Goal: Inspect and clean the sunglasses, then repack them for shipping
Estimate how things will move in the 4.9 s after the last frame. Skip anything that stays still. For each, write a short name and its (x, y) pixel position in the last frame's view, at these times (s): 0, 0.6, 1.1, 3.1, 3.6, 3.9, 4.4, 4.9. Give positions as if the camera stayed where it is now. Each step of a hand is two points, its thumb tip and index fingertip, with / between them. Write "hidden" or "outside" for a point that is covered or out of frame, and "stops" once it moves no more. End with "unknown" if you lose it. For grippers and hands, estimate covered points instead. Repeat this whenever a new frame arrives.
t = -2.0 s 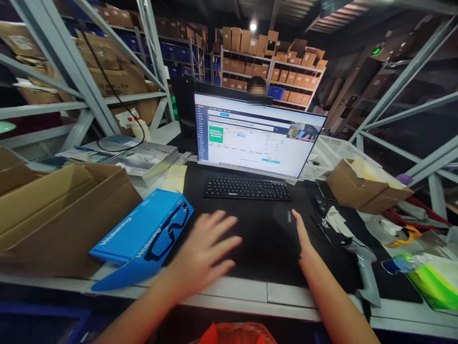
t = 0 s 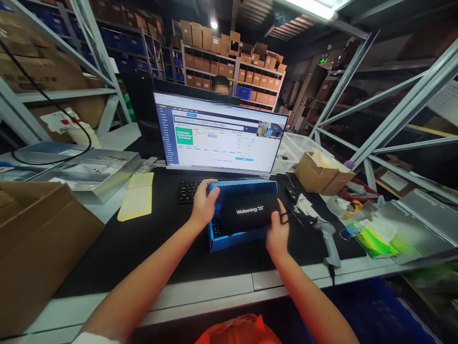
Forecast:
blue sunglasses box: (243, 216) (236, 210) (241, 214) (214, 204) (198, 211) (197, 212) (194, 214) (194, 214)
black sunglasses case: (248, 209) (231, 218) (237, 220) hidden hidden hidden hidden hidden
gray barcode scanner: (328, 240) (328, 240) (328, 240) (329, 242) (282, 250) (267, 254) (270, 243) (270, 243)
left hand: (216, 186)/(217, 182) (215, 184)/(216, 181) (217, 209)/(220, 194) (208, 197)/(214, 187) (179, 205)/(196, 205) (182, 208)/(193, 205) (179, 209)/(189, 203) (178, 208)/(189, 204)
right hand: (275, 211)/(276, 200) (259, 213)/(258, 209) (294, 200)/(281, 189) (321, 237)/(331, 240) (275, 256)/(270, 248) (261, 260)/(259, 255) (283, 205)/(283, 210) (287, 194)/(288, 189)

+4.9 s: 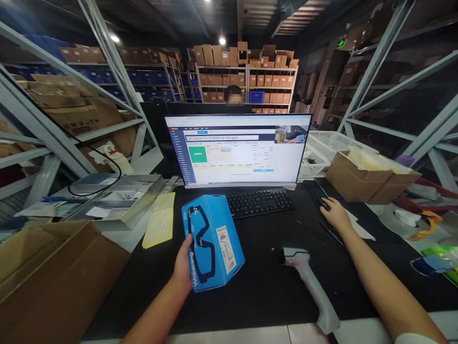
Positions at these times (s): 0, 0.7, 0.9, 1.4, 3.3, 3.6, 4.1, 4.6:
blue sunglasses box: (213, 241) (214, 243) (215, 244) (209, 257) (225, 282) stops
yellow sticker sheet: (160, 219) (160, 219) (160, 219) (160, 219) (164, 216) (154, 210) (220, 243) (209, 253)
left hand: (195, 237)/(208, 229) (199, 237)/(207, 233) (199, 238)/(211, 233) (201, 238)/(216, 234) (178, 192)/(177, 190) (167, 198)/(162, 193) (223, 254)/(228, 202) (208, 266)/(228, 221)
right hand: (320, 206)/(321, 198) (322, 207)/(322, 199) (322, 207)/(323, 199) (330, 205)/(330, 199) (325, 205)/(325, 202) (327, 203)/(326, 200) (257, 233)/(255, 234) (237, 231)/(246, 244)

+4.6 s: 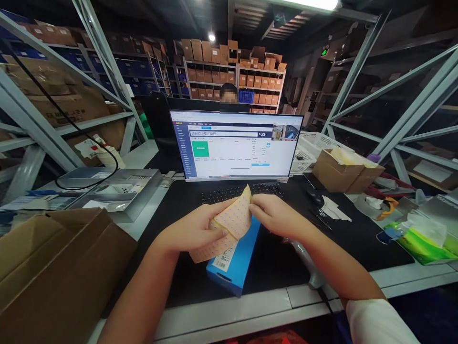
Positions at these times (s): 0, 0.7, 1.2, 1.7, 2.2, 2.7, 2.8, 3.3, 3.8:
yellow sticker sheet: (225, 226) (231, 228) (231, 233) (231, 232) (237, 224) (246, 209) (247, 209) (227, 190) (231, 190)
left hand: (229, 233)/(242, 199) (237, 235)/(249, 201) (240, 241)/(254, 208) (238, 235)/(255, 206) (238, 231)/(253, 202) (245, 223)/(257, 197) (245, 222)/(257, 197) (222, 204)/(225, 176) (221, 204)/(227, 176)
right hand: (250, 206)/(258, 216) (256, 207)/(261, 217) (259, 215)/(262, 223) (258, 211)/(260, 220) (259, 209)/(263, 216) (259, 204)/(257, 207) (259, 203)/(258, 207) (260, 224)/(260, 227) (246, 270)/(247, 270)

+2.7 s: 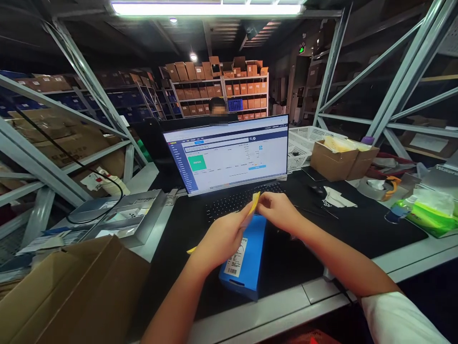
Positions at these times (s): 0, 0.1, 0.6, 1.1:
yellow sticker sheet: (247, 212) (248, 211) (226, 197) (229, 197)
left hand: (247, 225)/(255, 199) (248, 224)/(255, 198) (224, 211)/(222, 184) (222, 211)/(224, 184)
right hand: (258, 204)/(257, 208) (259, 204)/(259, 208) (263, 224)/(263, 227) (257, 271)/(259, 272)

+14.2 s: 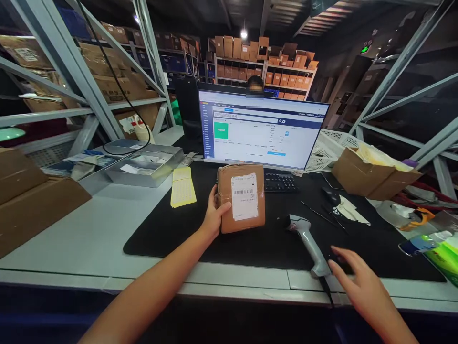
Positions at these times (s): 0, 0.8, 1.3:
gray barcode scanner: (309, 243) (312, 253) (350, 241)
left hand: (230, 202)/(217, 185) (235, 208)/(216, 188) (220, 194)/(214, 190)
right hand: (331, 265)/(329, 257) (296, 259)/(301, 271) (350, 231)/(354, 245)

